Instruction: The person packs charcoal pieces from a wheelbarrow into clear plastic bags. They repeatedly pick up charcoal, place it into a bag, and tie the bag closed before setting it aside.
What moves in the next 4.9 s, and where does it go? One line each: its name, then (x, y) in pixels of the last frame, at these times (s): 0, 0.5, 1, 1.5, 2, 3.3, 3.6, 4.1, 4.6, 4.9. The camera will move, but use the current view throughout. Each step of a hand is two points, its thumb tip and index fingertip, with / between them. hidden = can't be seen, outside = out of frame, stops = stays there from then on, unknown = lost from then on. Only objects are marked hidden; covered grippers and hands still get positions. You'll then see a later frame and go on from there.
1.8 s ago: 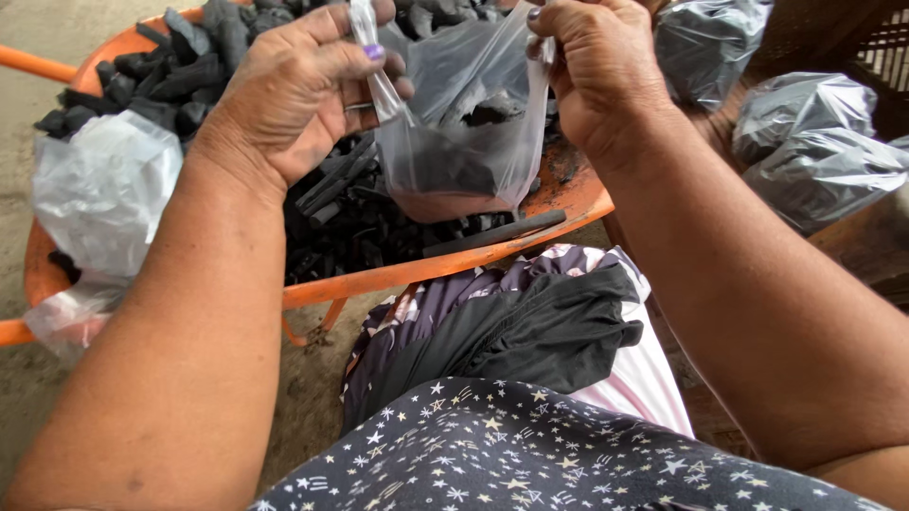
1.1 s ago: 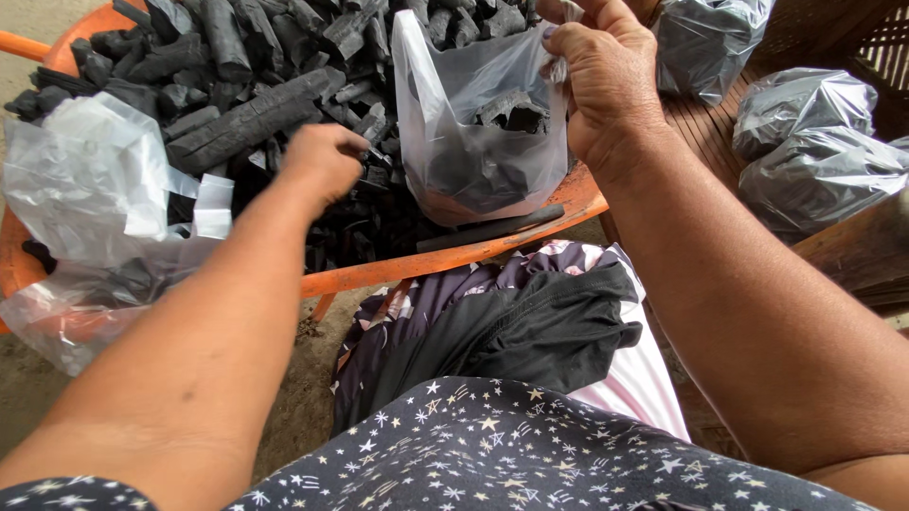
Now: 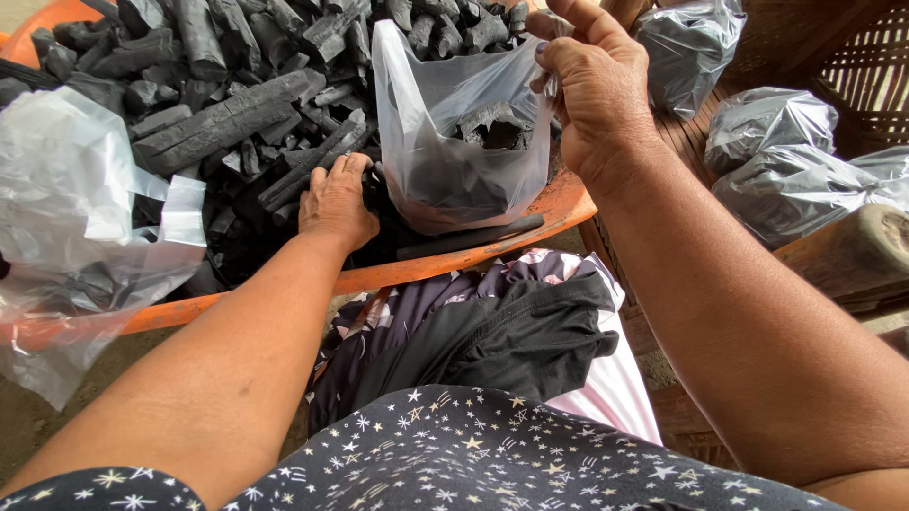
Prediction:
clear plastic bag of charcoal: (466, 149) (467, 150) (460, 148) (450, 155) (454, 166) (457, 160) (459, 166) (462, 157) (449, 152) (451, 149)
handful of charcoal sticks: hidden hidden (328, 199) (270, 46) (430, 72) (423, 96) (455, 102) hidden hidden hidden
left hand: (372, 221)/(367, 166) (363, 230)/(371, 170) (319, 210)/(329, 186) outside (436, 46)/(425, 28) (389, 112)/(402, 83) (425, 112)/(436, 93) (408, 119)/(418, 93) (315, 42)/(322, 29) (341, 58)/(343, 39)
right hand: (546, 51)/outside (539, 55)/(541, 1) (522, 61)/(524, 4) (500, 75)/(515, 5) (508, 80)/(513, 6) (525, 72)/(534, 4) (518, 76)/(520, 2) (529, 75)/(535, 9) (526, 67)/(530, 8) (530, 54)/(525, 41)

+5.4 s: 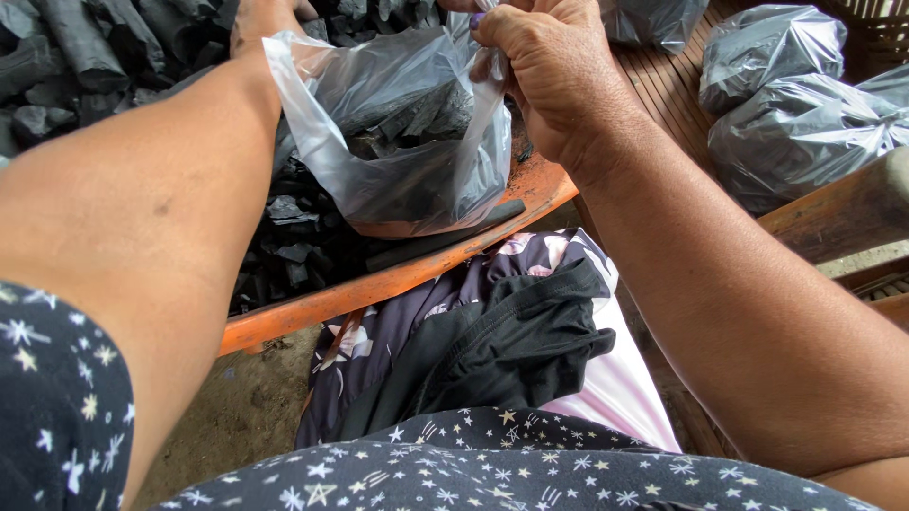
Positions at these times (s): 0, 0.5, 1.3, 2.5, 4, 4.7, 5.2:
clear plastic bag of charcoal: (409, 142) (411, 139) (410, 139) (415, 144) (415, 145) (404, 117) (401, 107)
thick charcoal chunk: hidden hidden hidden (319, 10) (401, 95) (386, 63) (380, 55)
left hand: (320, 68)/(315, 52) (369, 29)/outside (310, 44)/(294, 11) (270, 12)/outside (258, 94)/(259, 91) outside outside
right hand: (476, 25)/(472, 27) (473, 34)/outside (476, 26)/(470, 15) (486, 38)/outside (472, 42)/outside outside (492, 19)/outside

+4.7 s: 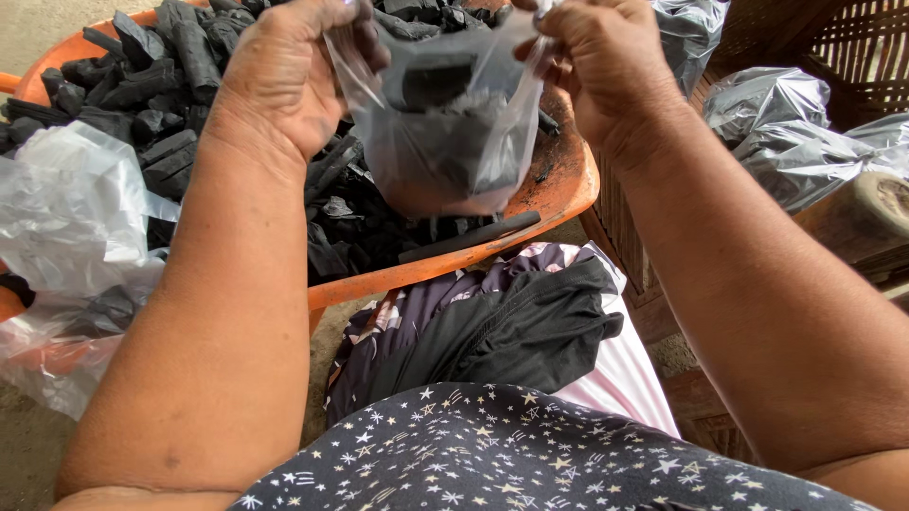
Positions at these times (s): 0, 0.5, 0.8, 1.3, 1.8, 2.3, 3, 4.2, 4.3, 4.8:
clear plastic bag of charcoal: (447, 128) (445, 118) (441, 146) (439, 154) (450, 119) (454, 138) (467, 167) (457, 175) (455, 175) (447, 175)
thick charcoal chunk: (438, 80) (433, 72) (428, 99) hidden hidden hidden hidden hidden hidden hidden
left hand: (358, 13)/(366, 18) (395, 23)/(402, 17) (403, 48)/(417, 45) (403, 60)/(414, 53) outside (399, 27)/(396, 16) (478, 100)/(479, 104) (457, 89)/(457, 84) (455, 87)/(456, 84) (446, 102)/(439, 97)
right hand: (535, 27)/outside (529, 49)/outside (509, 72)/outside (485, 111)/(469, 5) (543, 18)/outside (530, 45)/(505, 38) (460, 69)/(441, 31) (462, 134)/(451, 124) (465, 136)/(463, 121) (466, 113)/(463, 72)

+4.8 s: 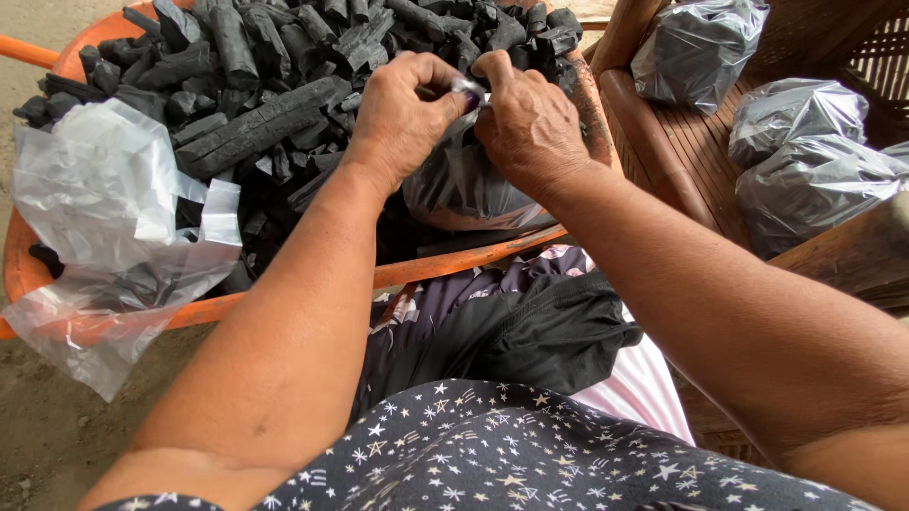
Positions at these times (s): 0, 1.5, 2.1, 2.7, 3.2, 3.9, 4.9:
left hand: (467, 101)/(461, 95) (480, 95)/(478, 97) (484, 110)/(487, 99) (477, 108)/(482, 96) (469, 108)/(475, 102) (464, 112)/(469, 90) (472, 122)/(474, 109)
right hand: (487, 112)/(485, 71) (493, 106)/(531, 26) (497, 111)/(467, 80) (496, 110)/(497, 97) (484, 131)/(481, 121) (484, 117)/(486, 104) (480, 120)/(491, 115)

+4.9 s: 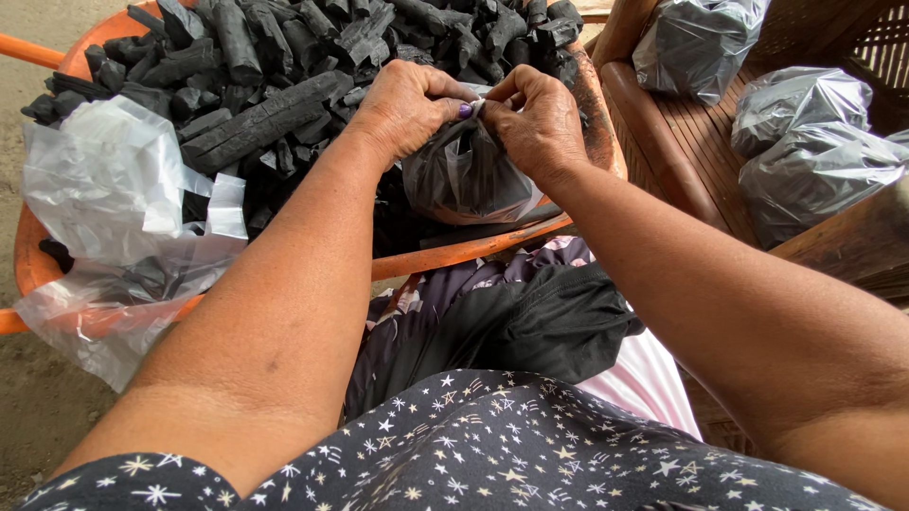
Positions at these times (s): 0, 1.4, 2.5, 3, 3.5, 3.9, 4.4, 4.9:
clear plastic bag of charcoal: (469, 165) (476, 165) hidden hidden (702, 73) (715, 96) stops
left hand: (472, 111)/(475, 98) (459, 140)/(474, 117) unknown
right hand: (480, 109)/(492, 104) (483, 130)/(494, 122) (699, 38)/(710, 49) (747, 101)/(676, 130) (735, 68)/(684, 93) (725, 67)/(680, 78) (635, 84)/(614, 92) (605, 57)/(588, 65)

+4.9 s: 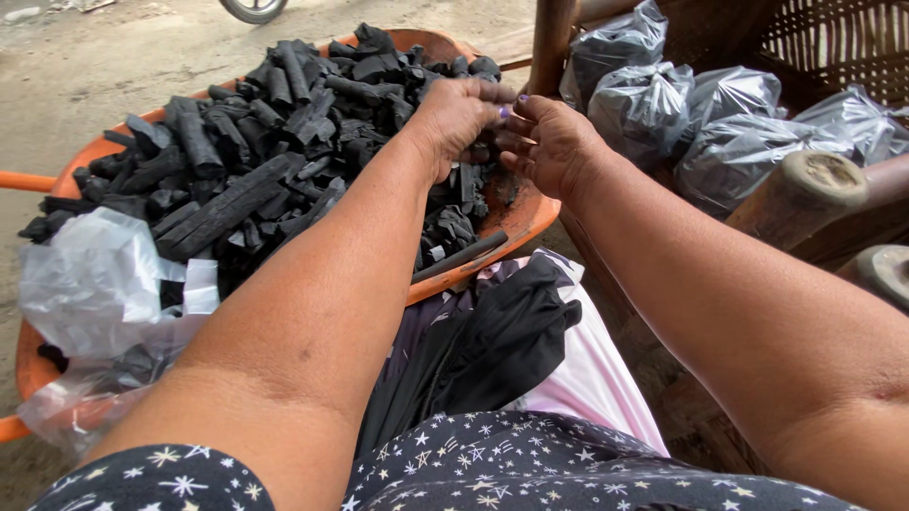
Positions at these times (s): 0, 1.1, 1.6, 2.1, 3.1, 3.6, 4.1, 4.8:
black cloth: (490, 348) (513, 334) (576, 390) (583, 399) (508, 386) stops
bunch of empty clear plastic bags: (102, 312) (102, 312) (102, 312) (102, 312) (102, 312) (102, 312) (123, 281) (235, 261)
left hand: (507, 113)/(517, 102) (547, 292)/(554, 274) (641, 361)/(660, 340) (620, 397)/(635, 381) (346, 204)/(350, 200) (276, 225)/(282, 217) (193, 275)/(168, 285) (183, 228)/(191, 224)
right hand: (523, 101)/(512, 108) (445, 72)/(437, 79) (428, 63)/(416, 75) (428, 67)/(412, 81) (365, 139)/(353, 148) (335, 182)/(335, 187) (306, 194)/(312, 197) (268, 209)/(279, 215)

